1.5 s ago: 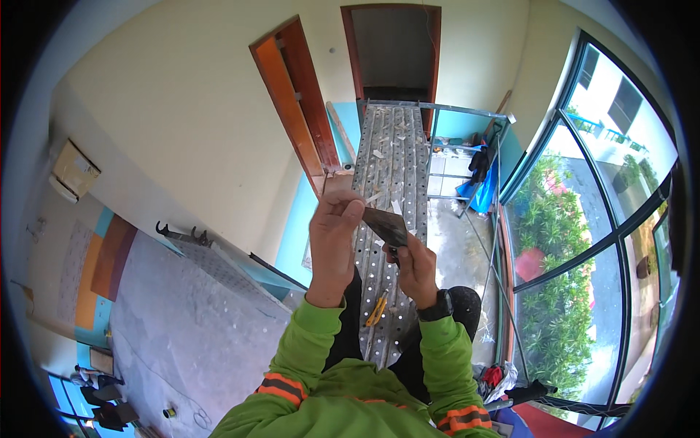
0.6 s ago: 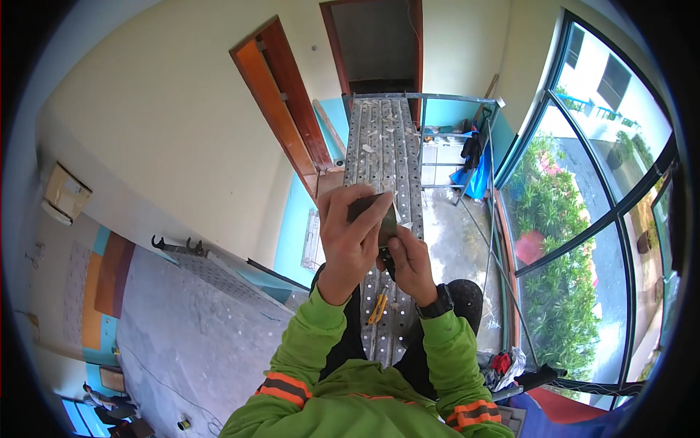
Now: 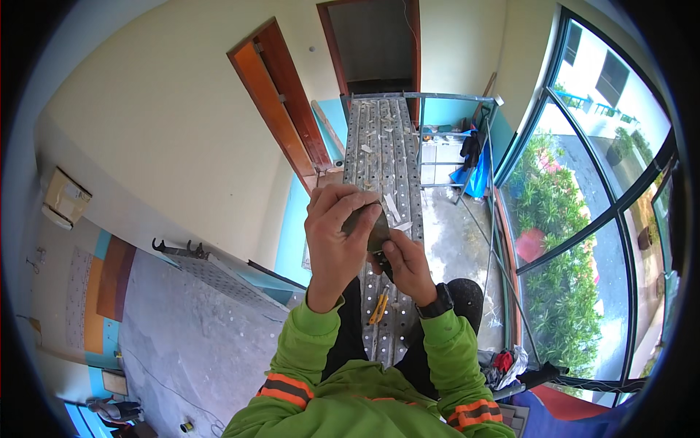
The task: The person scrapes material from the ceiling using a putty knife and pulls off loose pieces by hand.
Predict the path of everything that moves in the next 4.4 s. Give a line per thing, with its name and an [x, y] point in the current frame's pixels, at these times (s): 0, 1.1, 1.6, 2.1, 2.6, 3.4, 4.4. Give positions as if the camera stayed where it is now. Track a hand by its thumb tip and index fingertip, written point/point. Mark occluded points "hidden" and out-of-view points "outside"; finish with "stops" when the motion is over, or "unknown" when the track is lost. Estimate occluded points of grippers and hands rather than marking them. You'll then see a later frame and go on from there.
metal putty knife with black handle: [376, 234] [516, 142] hidden hidden hidden hidden hidden
left hand: [371, 208]/[370, 195] [407, 177]/[405, 149] [436, 162]/[443, 143] [434, 111]/[413, 38] [410, 95]/[391, 39] [380, 87]/[365, 41] [401, 90]/[387, 49]
right hand: [384, 244]/[375, 236] [518, 167]/[522, 162] unknown

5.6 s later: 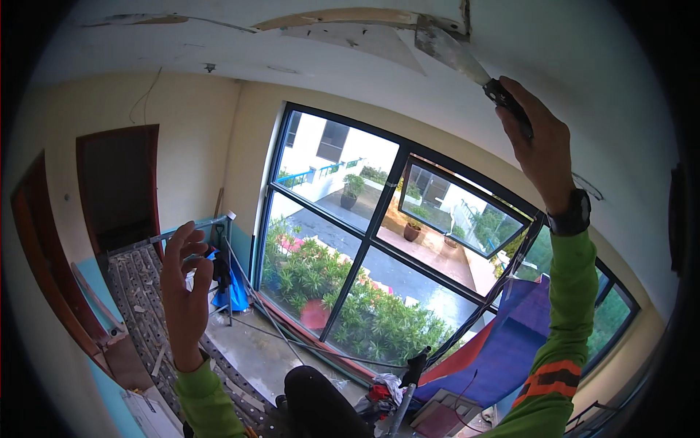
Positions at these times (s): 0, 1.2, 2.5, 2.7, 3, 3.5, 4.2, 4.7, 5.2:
metal putty knife with black handle: [476, 72] [474, 71] [478, 68] [474, 67] [481, 69] [479, 65] [427, 45] [452, 50] [468, 64]
left hand: [208, 260]/[191, 226] [192, 255]/[178, 223] [188, 258]/[175, 224] [185, 257]/[171, 224] [182, 258]/[168, 224] [184, 257]/[171, 225] [182, 258]/[170, 225] [154, 248]/[141, 224] [142, 250]/[129, 227]
right hand: [503, 110]/[504, 80] [502, 108]/[493, 78] [506, 98]/[497, 69] [505, 96]/[496, 68] [508, 100]/[500, 72] [505, 97]/[497, 70] [464, 75]/[455, 49] [483, 84]/[475, 57] [494, 89]/[483, 59]

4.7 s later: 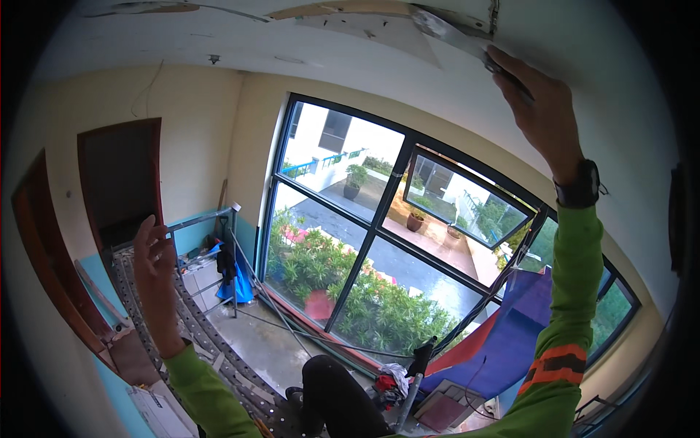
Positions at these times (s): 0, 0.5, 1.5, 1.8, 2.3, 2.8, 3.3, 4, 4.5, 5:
metal putty knife with black handle: [474, 48] [490, 63] [489, 60] [488, 55] [485, 47] [494, 50] [444, 55] [457, 43] [496, 51] [500, 53]
left hand: [168, 243]/[152, 218] [155, 245]/[139, 221] [168, 245]/[155, 221] [168, 243]/[153, 219] [169, 245]/[154, 219] [173, 246]/[159, 219] [175, 248]/[162, 221] [169, 251]/[155, 227] [159, 254]/[146, 229] [168, 255]/[156, 231]
right hand: [502, 82]/[495, 56] [514, 88]/[505, 60] [516, 90]/[506, 64] [512, 85]/[508, 60] [512, 78]/[504, 50] [518, 71]/[507, 42] [487, 89]/[457, 60] [489, 74]/[484, 57] [521, 91]/[512, 60] [514, 79]/[513, 54]

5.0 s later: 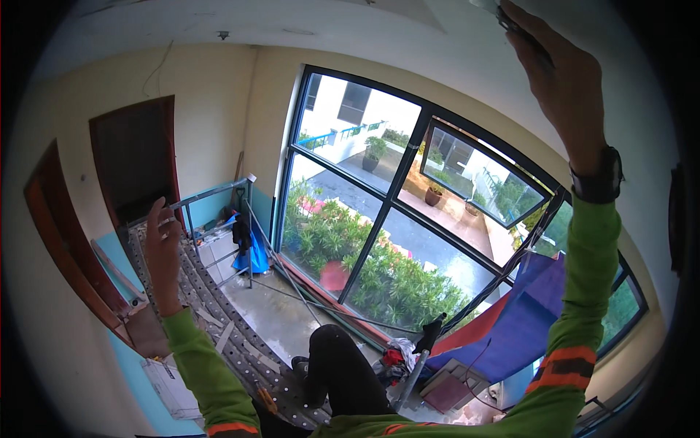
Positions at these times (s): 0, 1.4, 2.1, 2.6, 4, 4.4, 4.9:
metal putty knife with black handle: [494, 9] [476, 1] outside [442, 1] [471, 18] [469, 16] [455, 7]
right hand: [512, 36]/[509, 10] [499, 36]/[488, 6] [484, 26]/outside [470, 33]/[454, 3] [504, 58]/[487, 22] [496, 45]/[482, 17] [485, 34]/[471, 8]

